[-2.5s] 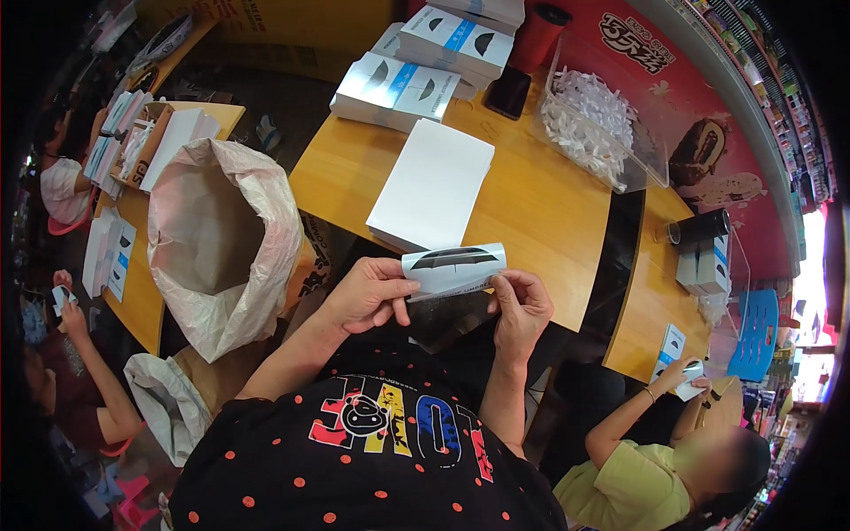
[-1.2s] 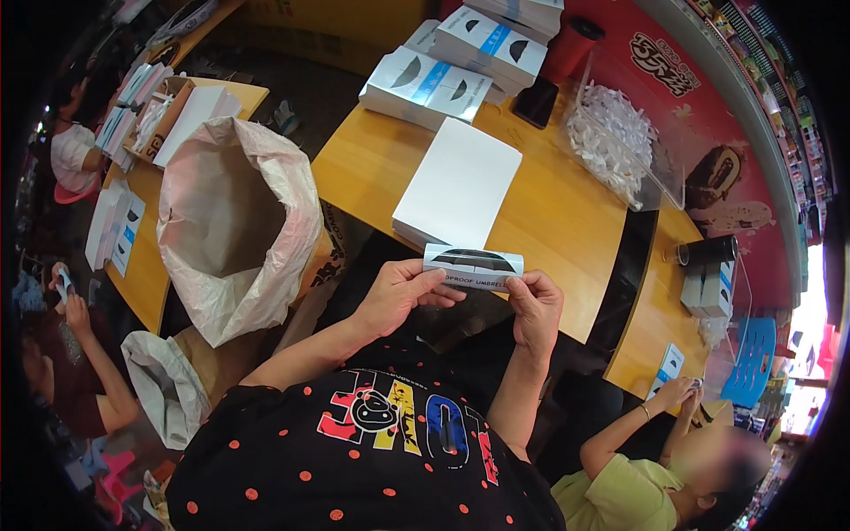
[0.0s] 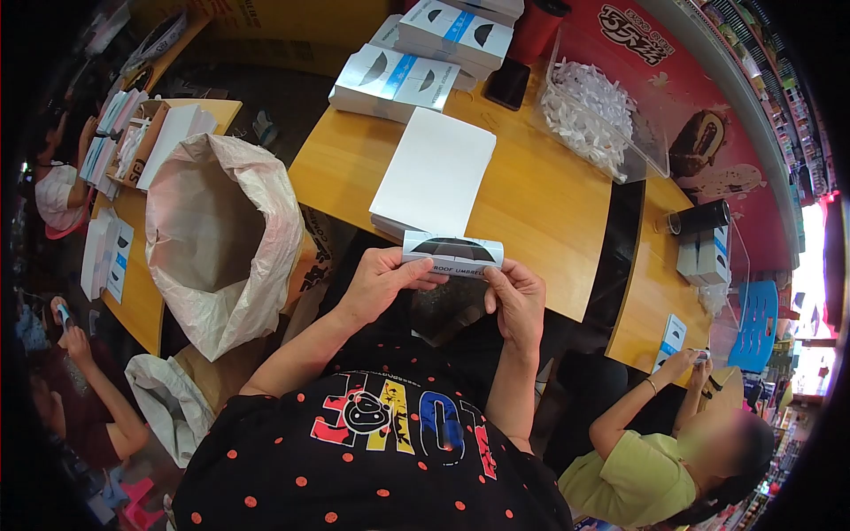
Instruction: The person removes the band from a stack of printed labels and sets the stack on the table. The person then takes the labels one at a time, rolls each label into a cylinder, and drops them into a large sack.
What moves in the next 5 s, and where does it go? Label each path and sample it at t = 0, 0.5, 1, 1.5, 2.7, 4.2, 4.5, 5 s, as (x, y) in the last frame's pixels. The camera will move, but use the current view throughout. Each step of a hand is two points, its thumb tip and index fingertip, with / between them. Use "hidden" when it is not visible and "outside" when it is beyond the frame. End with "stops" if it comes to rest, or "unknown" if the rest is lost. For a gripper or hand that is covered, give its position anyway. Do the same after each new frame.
printed umbrella label: (453, 255) (454, 245) (465, 239) (465, 237) (459, 256) (470, 253) (467, 250) (456, 239)
white adhesive backing strip: hidden hidden hidden hidden hidden (486, 281) (474, 279) (449, 429)
left hand: (426, 260)/(441, 259) (433, 269)/(436, 252) (445, 268)/(446, 253) (449, 270)/(448, 251) (437, 284)/(440, 270) (436, 281)/(451, 263) (433, 278)/(446, 260) (430, 270)/(436, 252)
right hand: (491, 268)/(485, 263) (498, 275)/(503, 267) (502, 268)/(505, 254) (500, 257)/(507, 245) (497, 264)/(495, 264) (469, 379)/(476, 373) (480, 296)/(492, 280) (491, 426)/(491, 412)

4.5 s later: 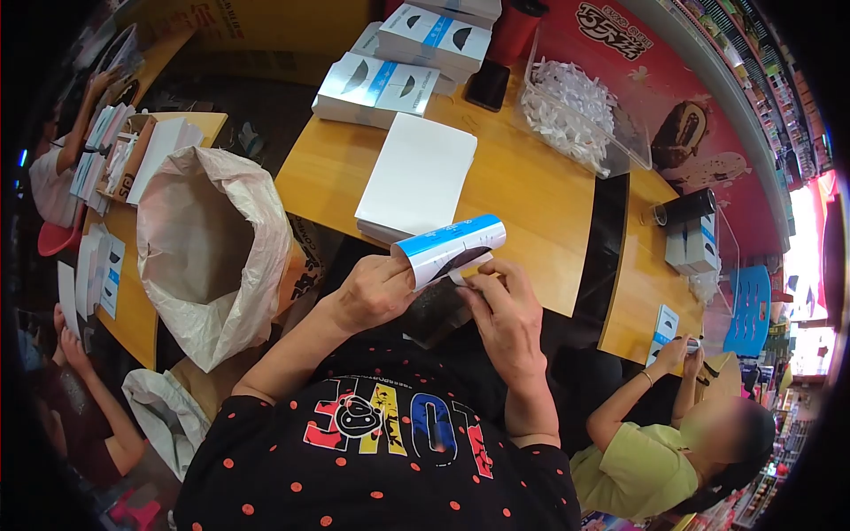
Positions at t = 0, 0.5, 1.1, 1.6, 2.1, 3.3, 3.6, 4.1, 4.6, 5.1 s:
printed umbrella label: (450, 250) (439, 240) (413, 241) (449, 251) (445, 258) (227, 269) hidden hidden hidden hidden
printed umbrella label: (418, 173) (418, 173) (418, 173) (418, 173) (418, 173) (418, 173) (415, 182) (406, 276) (427, 282) (447, 266)
white adhesive backing strip: (460, 277) (441, 425) hidden hidden hidden hidden hidden hidden hidden hidden
left hand: (419, 280)/(431, 261) (416, 271)/(421, 253) (384, 252)/(403, 248) (419, 256)/(436, 254) (434, 276)/(437, 265) (215, 256)/(204, 240) (343, 256)/(356, 281) (380, 260)/(388, 220) (410, 307)/(419, 300) (400, 282)/(416, 274)
right hand: (466, 295)/(476, 278) (482, 420)/(481, 406) (577, 145)/(565, 144) (493, 265)/(492, 266) (458, 272)/(466, 257) (433, 249)/(427, 227) (440, 252)/(434, 236) (474, 304)/(471, 297) (473, 279)/(471, 277) (494, 272)/(498, 268)

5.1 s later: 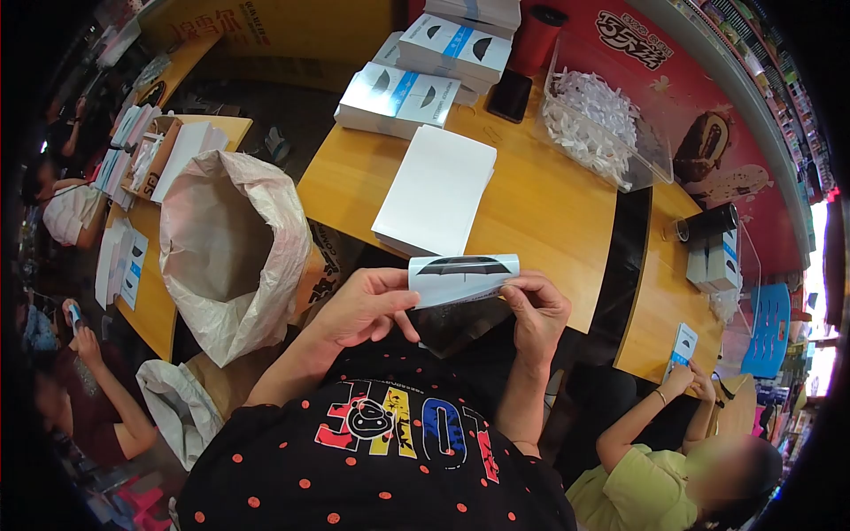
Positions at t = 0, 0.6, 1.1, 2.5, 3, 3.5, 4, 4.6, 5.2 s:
printed umbrella label: (462, 277) (460, 271) (456, 271) (440, 257) (447, 252) (445, 246) (444, 247) (448, 260) (441, 254)
left hand: (412, 291)/(429, 285) (432, 290)/(444, 281) (423, 272)/(437, 269) (421, 278)/(428, 266) (427, 276)/(435, 261) (423, 272)/(429, 256) (430, 273)/(427, 252) (430, 286)/(429, 273) (420, 283)/(422, 271)
right hand: (506, 286)/(511, 282) (501, 283)/(510, 276) (495, 281)/(499, 277) (483, 286)/(491, 276) (489, 282)/(491, 269) (485, 271)/(489, 258) (487, 264)/(492, 257) (490, 271)/(491, 269) (492, 289)/(493, 292)

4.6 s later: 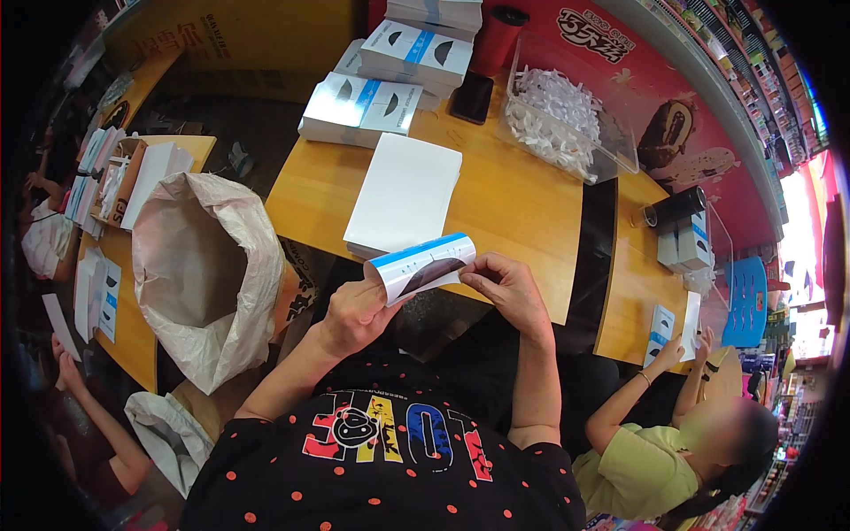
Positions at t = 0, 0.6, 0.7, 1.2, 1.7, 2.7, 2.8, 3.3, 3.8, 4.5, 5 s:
printed umbrella label: (422, 268) (415, 263) (420, 265) (427, 277) (435, 263) (390, 244) (399, 245) (419, 265) (430, 270) (206, 240) hidden
printed umbrella label: (405, 192) (405, 192) (405, 192) (405, 192) (405, 192) (405, 192) (405, 192) (405, 192) (405, 192) (405, 192) (395, 214)
left hand: (407, 296)/(405, 283) (397, 294)/(397, 282) (400, 295)/(401, 283) (400, 301)/(410, 285) (400, 294)/(411, 282) (360, 253)/(376, 247) (369, 252)/(385, 247) (395, 273)/(409, 268) (403, 273)/(418, 273) (195, 275)/(192, 266) (290, 271)/(285, 251)
right hand: (465, 275)/(464, 272) (468, 293)/(469, 296) (475, 281)/(476, 281) (467, 279)/(465, 278) (457, 340)/(463, 338) (509, 197)/(502, 195) (465, 254)/(465, 245) (456, 271)/(452, 270) (460, 277)/(451, 275) (418, 262)/(426, 232) (422, 266)/(415, 248)

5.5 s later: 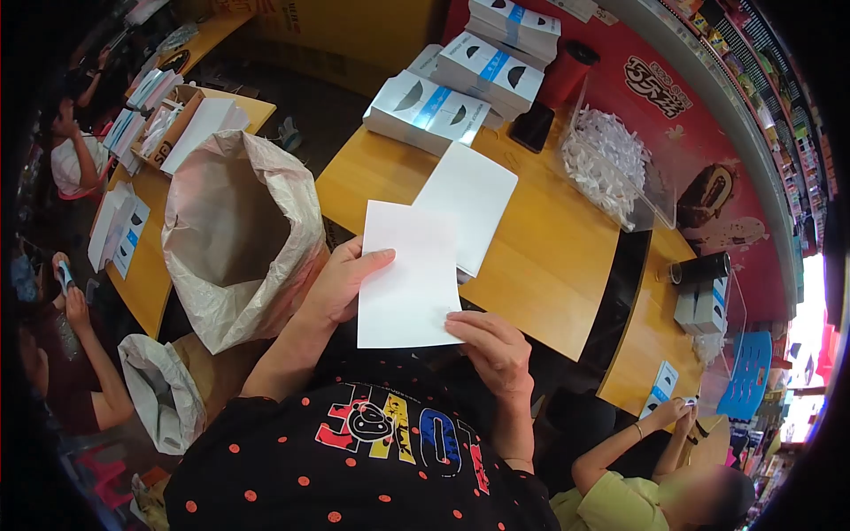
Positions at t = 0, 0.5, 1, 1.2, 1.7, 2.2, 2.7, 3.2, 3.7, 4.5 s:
printed umbrella label: (409, 276) (404, 273) (400, 301) (398, 304) (405, 307) (435, 295) (433, 307) (463, 308) (471, 282) (459, 284)
left hand: (389, 250)/(402, 241) (380, 248)/(379, 216) (432, 336)/(442, 321) (435, 326)/(441, 323) (330, 219)/(328, 219) (357, 256)/(366, 268) (412, 289)/(423, 243) (437, 328)/(450, 321) (425, 297)/(439, 289) (429, 287)/(435, 287)
right hand: (463, 335)/(454, 322) (462, 329)/(464, 319) (451, 356)/(449, 346) (448, 359)/(446, 349) (461, 353)/(460, 344) (490, 349)/(495, 346) (501, 345)/(508, 333) (500, 311)/(500, 306) (505, 302)/(512, 298) (496, 299)/(504, 295)

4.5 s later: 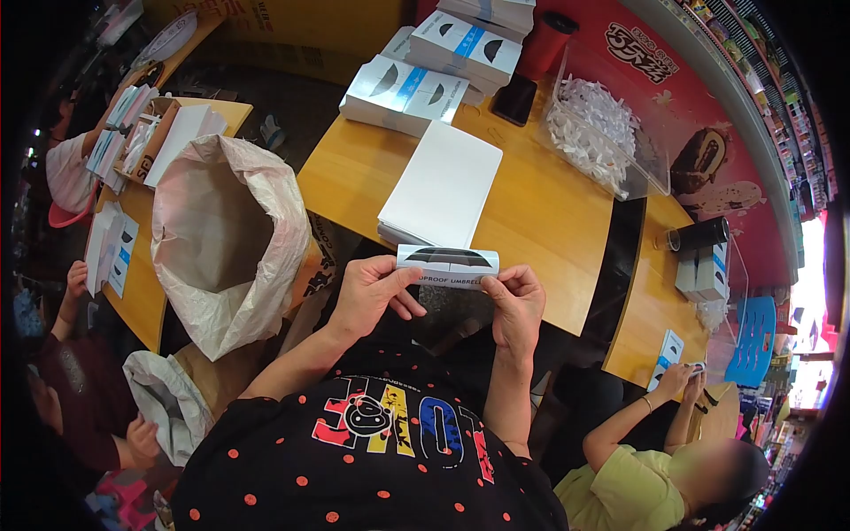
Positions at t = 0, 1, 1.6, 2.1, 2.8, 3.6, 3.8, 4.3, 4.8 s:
printed umbrella label: (448, 267) (441, 265) (440, 261) (430, 255) (443, 249) (447, 246) (449, 246) (447, 245) (451, 256)
left hand: (417, 272)/(424, 272) (410, 259)/(427, 261) (407, 260)/(424, 260) (405, 264)/(419, 260) (418, 272)/(424, 259) (428, 273)/(429, 261) (430, 277)/(431, 258) (430, 273)/(431, 257) (430, 285)/(430, 269)
right hand: (488, 279)/(496, 274) (481, 276)/(486, 269) (478, 276)/(476, 273) (472, 280)/(481, 267) (487, 274)/(489, 268) (488, 272)/(490, 261) (489, 272)/(492, 260) (489, 265)/(494, 258) (512, 259)/(512, 257)

